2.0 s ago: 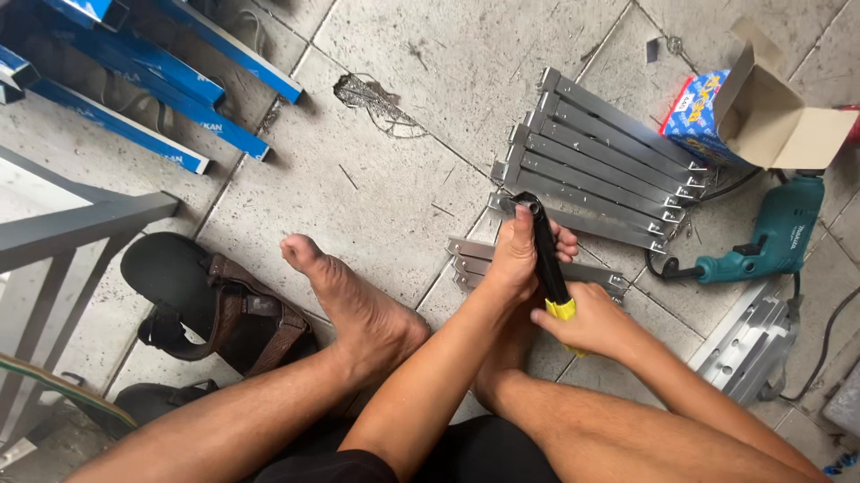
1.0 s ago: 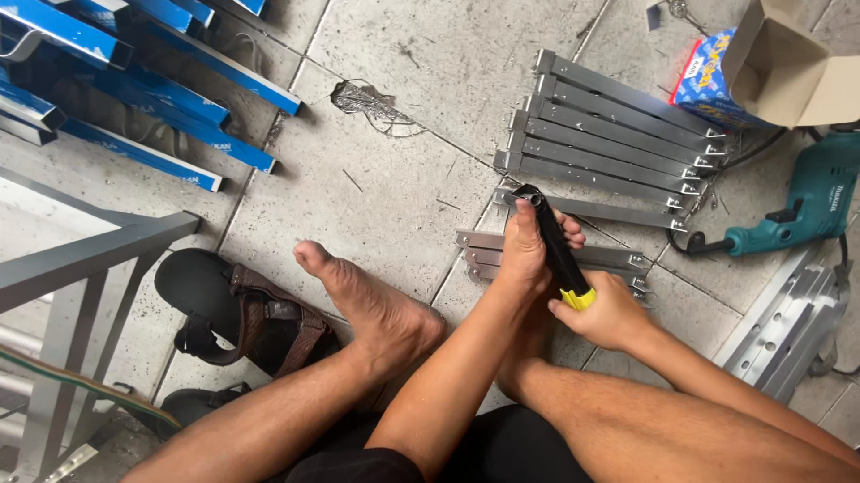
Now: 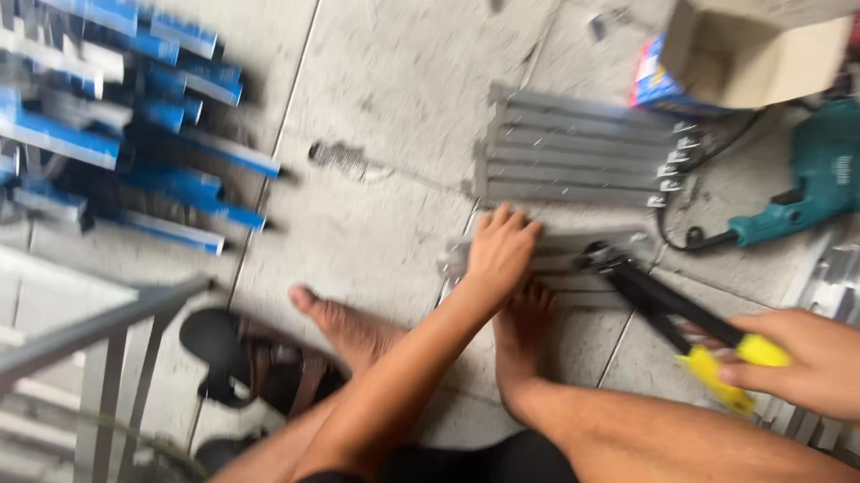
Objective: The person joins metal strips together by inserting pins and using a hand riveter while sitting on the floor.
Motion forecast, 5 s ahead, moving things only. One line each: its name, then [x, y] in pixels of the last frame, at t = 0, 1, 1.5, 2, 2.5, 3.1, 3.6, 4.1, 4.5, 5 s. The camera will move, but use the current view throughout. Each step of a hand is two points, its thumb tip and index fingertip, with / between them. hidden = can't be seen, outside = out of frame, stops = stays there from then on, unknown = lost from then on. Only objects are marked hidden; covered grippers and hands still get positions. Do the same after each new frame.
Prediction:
black hand riveter with yellow grips: hidden [546, 307] [529, 315] [524, 310] [550, 326] [547, 324] [570, 317] [571, 318] [566, 303] [625, 239]
open cardboard rivet box: [726, 56] [695, 74] [657, 71] [628, 42] [604, 83] stops
grey metal strip with end brackets: [558, 244] [539, 259] stops
small silver rivet pin: hidden hidden hidden hidden hidden [614, 59] [554, 260] [548, 262] [546, 258] [548, 178]
left hand: [523, 244]/[532, 236] [569, 303]/[558, 288] [548, 316]/[536, 285] [554, 304]/[542, 284] [570, 346]/[538, 294] [560, 349]/[522, 277] [582, 349]/[545, 292] [577, 345]/[544, 293] [571, 324]/[538, 298] [536, 240]/[518, 227]

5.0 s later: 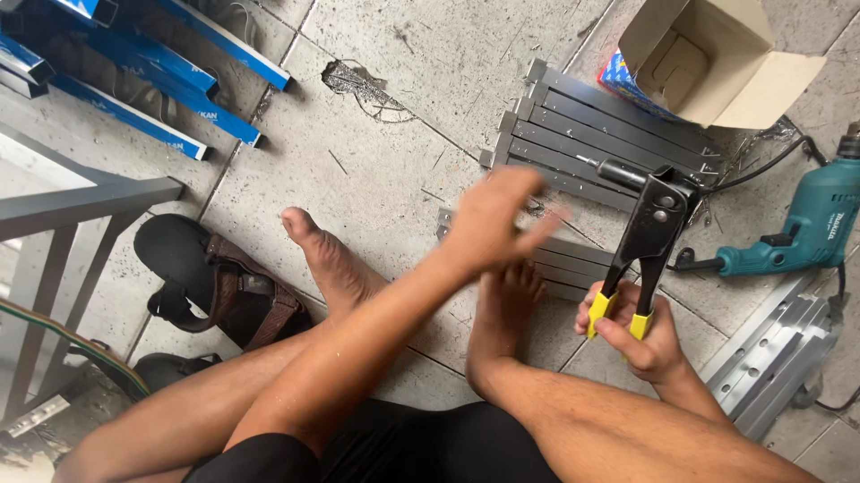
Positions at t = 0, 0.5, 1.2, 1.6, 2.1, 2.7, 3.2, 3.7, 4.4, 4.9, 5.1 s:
black hand riveter with yellow grips: [642, 244] [612, 253] [558, 260] [575, 256] [567, 253] [548, 255] [541, 253] [538, 244] [544, 249] [550, 248] [543, 245]
grey metal strip with end brackets: [580, 188] [563, 201] [581, 207] [588, 209] [586, 204] [583, 206] [579, 207] [565, 208] stops
small silver rivet pin: [586, 161] [556, 176] hidden hidden hidden hidden hidden hidden hidden hidden hidden
left hand: [560, 222]/[544, 203] [483, 201]/[484, 178] [478, 201]/[474, 197] [492, 198]/[494, 176] [484, 197]/[483, 197] [478, 198]/[478, 201] [474, 199]/[470, 201] [487, 213]/[483, 205] [506, 191]/[550, 218] [497, 202]/[546, 222] [498, 197]/[549, 221]
right hand: [595, 329]/[586, 303] [588, 326]/[579, 306] [569, 313]/[564, 329] [580, 312]/[573, 328] [584, 306]/[571, 328] [568, 300]/[562, 328] [571, 283]/[566, 319] [562, 277]/[571, 315] [567, 325]/[582, 317] [590, 333]/[567, 285] [543, 304]/[564, 306]

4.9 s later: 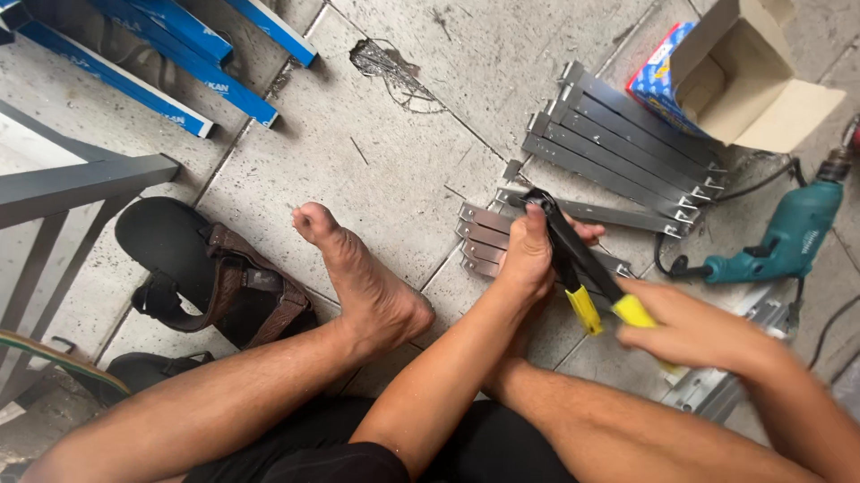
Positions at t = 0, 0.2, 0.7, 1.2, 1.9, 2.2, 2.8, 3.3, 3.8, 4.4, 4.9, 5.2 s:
black hand riveter with yellow grips: [578, 258] [565, 252] [569, 261] [577, 275] [617, 319] [610, 321] [594, 313] [593, 317] [604, 325] [643, 264] [643, 269] [633, 261]
small silver rivet pin: hidden hidden hidden hidden hidden hidden hidden [633, 241] [590, 274] [594, 226] [597, 189] [586, 181]
left hand: [531, 209]/[573, 230] [526, 202]/[573, 229] [527, 204]/[573, 231] [569, 237]/[590, 252] [636, 362]/[595, 320] [635, 367]/[609, 321] [610, 369]/[555, 325] [592, 356]/[561, 310] [616, 361]/[585, 317] [532, 178]/[538, 172] [508, 182]/[510, 176] [540, 169]/[535, 168]
right hand: [615, 343]/[591, 294] [558, 310]/[578, 312] [565, 321]/[578, 310] [573, 328]/[582, 326] [705, 114]/[713, 99] [691, 119]/[701, 104] [683, 128]/[698, 115] [659, 226]/[650, 186] [622, 305]/[596, 261] [606, 316]/[601, 293] [605, 322]/[612, 317] [615, 302]/[607, 314]

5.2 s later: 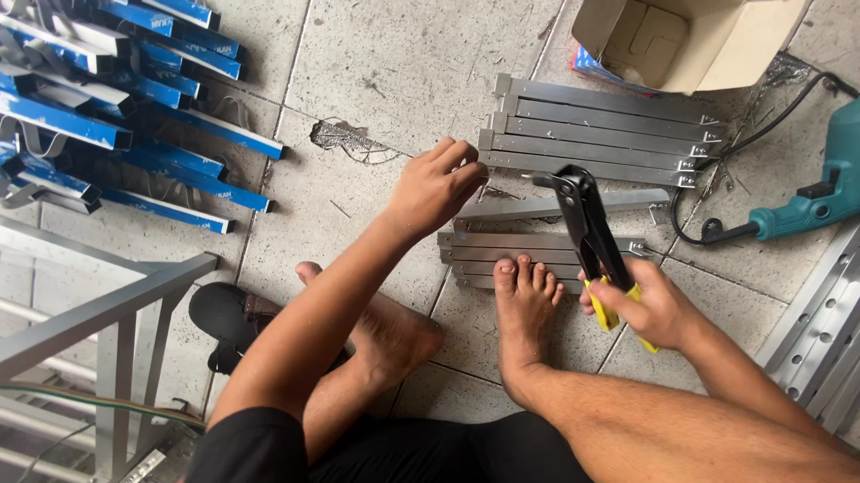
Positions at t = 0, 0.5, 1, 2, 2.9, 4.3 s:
black hand riveter with yellow grips: [595, 241] [556, 216] [551, 213] [553, 215] [570, 225] [587, 211]
grey metal strip with end brackets: [589, 169] [587, 166] [589, 169] [607, 178] stops
left hand: [485, 175]/[479, 177] [481, 161]/[478, 164] [481, 162]/[481, 165] [515, 151]/[555, 168] [502, 167]/[554, 182] [586, 253]/[562, 212]
right hand: [581, 287]/[585, 300] [572, 223]/[568, 271] [566, 222]/[567, 263] [553, 236]/[578, 274] [578, 261]/[600, 252] [659, 319]/[677, 318]

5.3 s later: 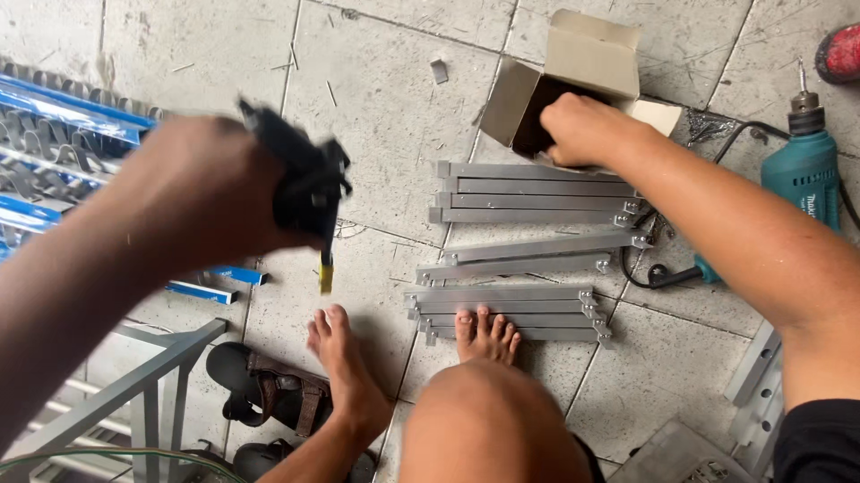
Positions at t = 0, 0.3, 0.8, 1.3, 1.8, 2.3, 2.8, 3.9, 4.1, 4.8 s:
black hand riveter with yellow grips: [306, 188] [398, 298] [445, 332] [410, 273] [522, 249] [521, 267] [501, 279] [484, 268] stops
grey metal strip with end brackets: [531, 216] [531, 216] [531, 216] [531, 216] [531, 216] [495, 230] [519, 218] [514, 218] [513, 217] [497, 219]
small silver rivet pin: hidden hidden [412, 261] [415, 221] [472, 191] [479, 214] hidden hidden hidden hidden
left hand: [321, 227]/[302, 183] [389, 324]/[384, 302] [417, 355]/[427, 322] [418, 311]/[417, 275] [418, 229]/[406, 202] [429, 244]/[421, 230] [436, 237]/[430, 242] [431, 227]/[429, 222] [429, 228]/[426, 225] [421, 248]/[415, 236]
right hand: [558, 151]/[565, 137] [529, 153]/[517, 148] [412, 242]/[415, 261] [402, 248]/[410, 247] [487, 310]/[493, 294] [499, 323]/[500, 314] [489, 330]/[501, 336] [490, 299]/[498, 330] [504, 291]/[508, 328] [494, 283]/[505, 323]

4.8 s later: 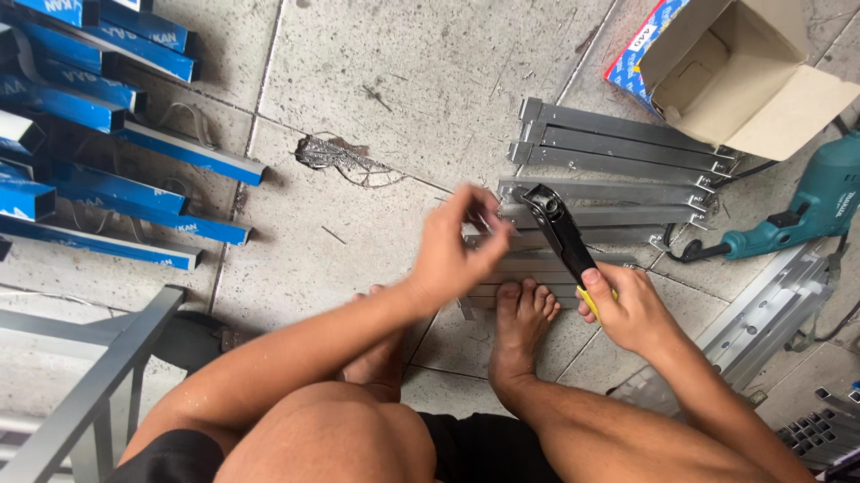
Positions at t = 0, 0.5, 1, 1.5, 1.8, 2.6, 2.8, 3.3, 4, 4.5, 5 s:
black hand riveter with yellow grips: [566, 244] [566, 251] [571, 259] [577, 269] [567, 261] [576, 263] [572, 263] [576, 281] [565, 265] [583, 259] [523, 312]
left hand: [512, 222]/[499, 203] [560, 191]/[581, 219] [534, 190]/[572, 231] [531, 186]/[570, 226] [531, 182]/[570, 226] [547, 187]/[575, 233] [552, 185]/[576, 233] [560, 193]/[567, 241] [576, 201]/[574, 238] [616, 287]/[569, 264] [535, 357]/[531, 302]
right hand: [586, 268]/[585, 309] [572, 272]/[577, 309] [610, 338]/[595, 276] [612, 343]/[585, 283] [567, 319]/[586, 319] [594, 344]/[590, 306] [551, 322]/[567, 326] [588, 352]/[585, 306] [554, 313]/[577, 321] [600, 364]/[592, 325] [712, 104]/[694, 90]

